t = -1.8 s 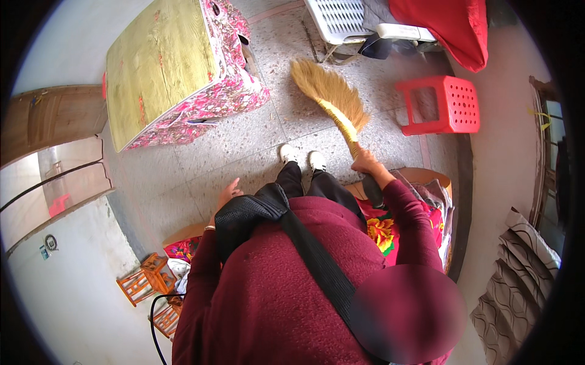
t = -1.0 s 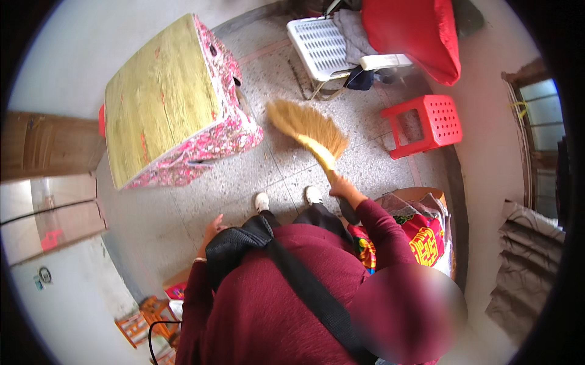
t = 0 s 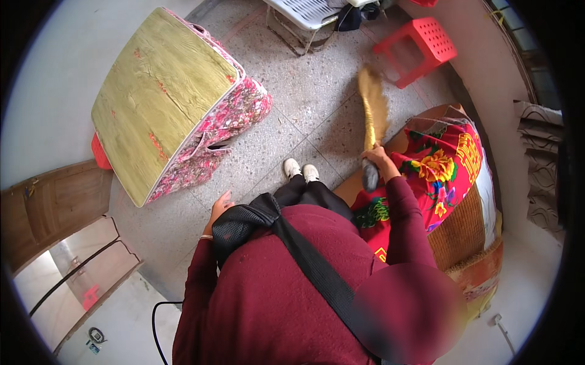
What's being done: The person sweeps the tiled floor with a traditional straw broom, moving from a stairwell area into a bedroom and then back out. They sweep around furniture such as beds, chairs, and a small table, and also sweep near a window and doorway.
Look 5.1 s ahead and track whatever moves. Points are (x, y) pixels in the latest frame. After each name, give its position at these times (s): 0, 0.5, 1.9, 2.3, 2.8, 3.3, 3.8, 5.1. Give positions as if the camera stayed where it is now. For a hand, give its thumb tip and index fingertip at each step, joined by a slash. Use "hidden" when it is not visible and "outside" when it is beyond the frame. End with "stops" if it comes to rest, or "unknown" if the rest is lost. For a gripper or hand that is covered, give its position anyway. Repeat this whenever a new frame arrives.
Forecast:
straw broom: (370, 123) (334, 153) (282, 210) (278, 199) (267, 225) (251, 230) (204, 259) (174, 233)
left hand: (233, 204)/(228, 191) (241, 206)/(236, 193) (190, 227)/(189, 215) (188, 248)/(186, 235) (193, 255)/(191, 244) (183, 270)/(181, 260) (179, 278)/(177, 269) (193, 299)/(189, 293)
right hand: (361, 157)/(368, 149) (357, 200)/(360, 178) (304, 267)/(309, 241) (284, 240)/(291, 223) (301, 273)/(299, 247) (255, 267)/(265, 248) (226, 293)/(227, 274) (187, 253)/(190, 241)

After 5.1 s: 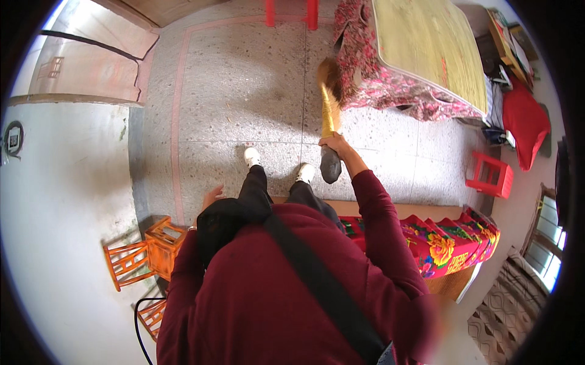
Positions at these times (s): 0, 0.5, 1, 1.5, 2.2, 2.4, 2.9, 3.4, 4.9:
straw broom: (329, 111) (310, 98) (219, 102) (302, 55) (238, 24) (237, 26) (166, 38) (192, 17) (166, 67)
left hand: (224, 199)/(221, 186) (195, 184)/(193, 171) (189, 182)/(187, 171) (198, 165)/(194, 156) (205, 148)/(199, 142) (202, 139)/(197, 136) (186, 140)/(181, 138) (204, 121)/(196, 125) (282, 83)/(278, 97)
right hand: (321, 142)/(328, 134) (308, 135)/(316, 127) (229, 129)/(239, 120) (298, 85)/(304, 81) (252, 40)/(253, 39) (239, 44)/(243, 43) (174, 43)/(177, 44) (207, 16)/(213, 17) (172, 41)/(176, 40)

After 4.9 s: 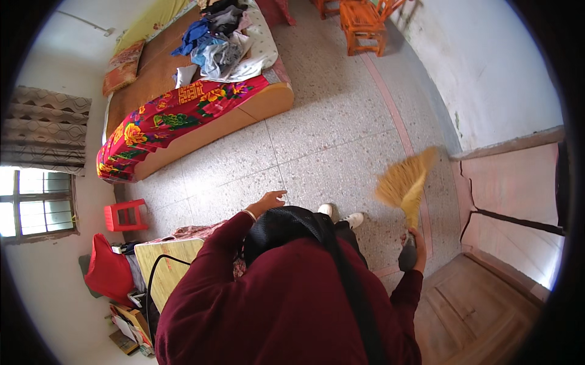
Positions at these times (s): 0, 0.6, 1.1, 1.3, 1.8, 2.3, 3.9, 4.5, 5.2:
straw broom: (410, 196) (373, 164) (432, 183) (455, 202) (432, 200) (375, 177) (446, 248) (477, 245) (475, 255)
left hand: (284, 203)/(286, 191) (283, 215)/(284, 203) (309, 236)/(308, 223) (333, 243)/(333, 228) (350, 262)/(347, 247) (335, 288)/(329, 276) (356, 252)/(358, 238) (452, 215)/(456, 203) (532, 222)/(536, 220)
right hand: (412, 228)/(409, 231) (383, 201)/(381, 204) (439, 211)/(434, 211) (457, 235)/(456, 231) (438, 239)/(435, 236) (387, 192)/(384, 196) (445, 281)/(443, 278) (472, 277)/(470, 272) (450, 295)/(454, 290)

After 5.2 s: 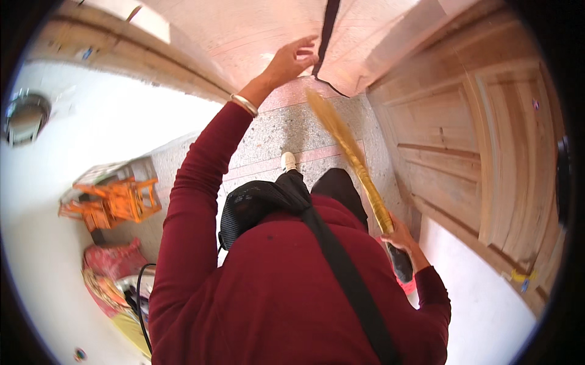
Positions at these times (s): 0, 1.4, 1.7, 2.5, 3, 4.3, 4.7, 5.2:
straw broom: (355, 160) (358, 167) (347, 155) (301, 135) (283, 97) (305, 4) outside outside
pink mesh door curtain: (324, 36) outside outside outside outside outside outside outside
left hand: (318, 58)/(315, 37) outside outside outside outside outside outside outside
right hand: (383, 236)/(386, 213) (337, 178)/(334, 183) (304, 152)/(314, 165) (245, 106)/(257, 129) (277, 58)/(270, 75) (248, 10)/(269, 17) outside/(267, 2) outside

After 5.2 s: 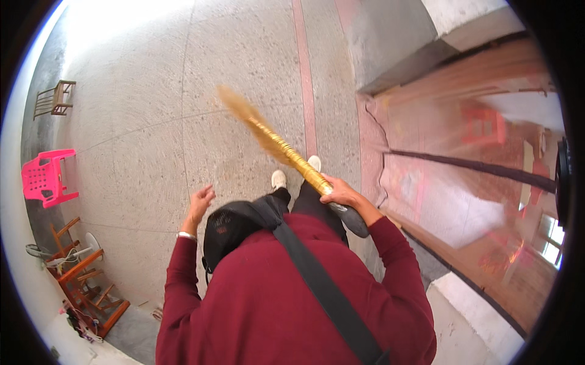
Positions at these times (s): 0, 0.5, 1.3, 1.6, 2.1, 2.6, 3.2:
straw broom: (283, 149) (360, 109) (362, 77) (322, 53) (346, 7) outside outside
left hand: (212, 192)/(212, 186) (230, 215)/(229, 210) (248, 202)/(245, 195) (242, 182)/(239, 176) (228, 86)/(226, 84) (243, 24)/(243, 26) outside
right hand: (324, 200)/(321, 174) (354, 150)/(358, 148) (361, 112)/(365, 109) (336, 80)/(335, 76) (347, 28)/(352, 27) outside outside

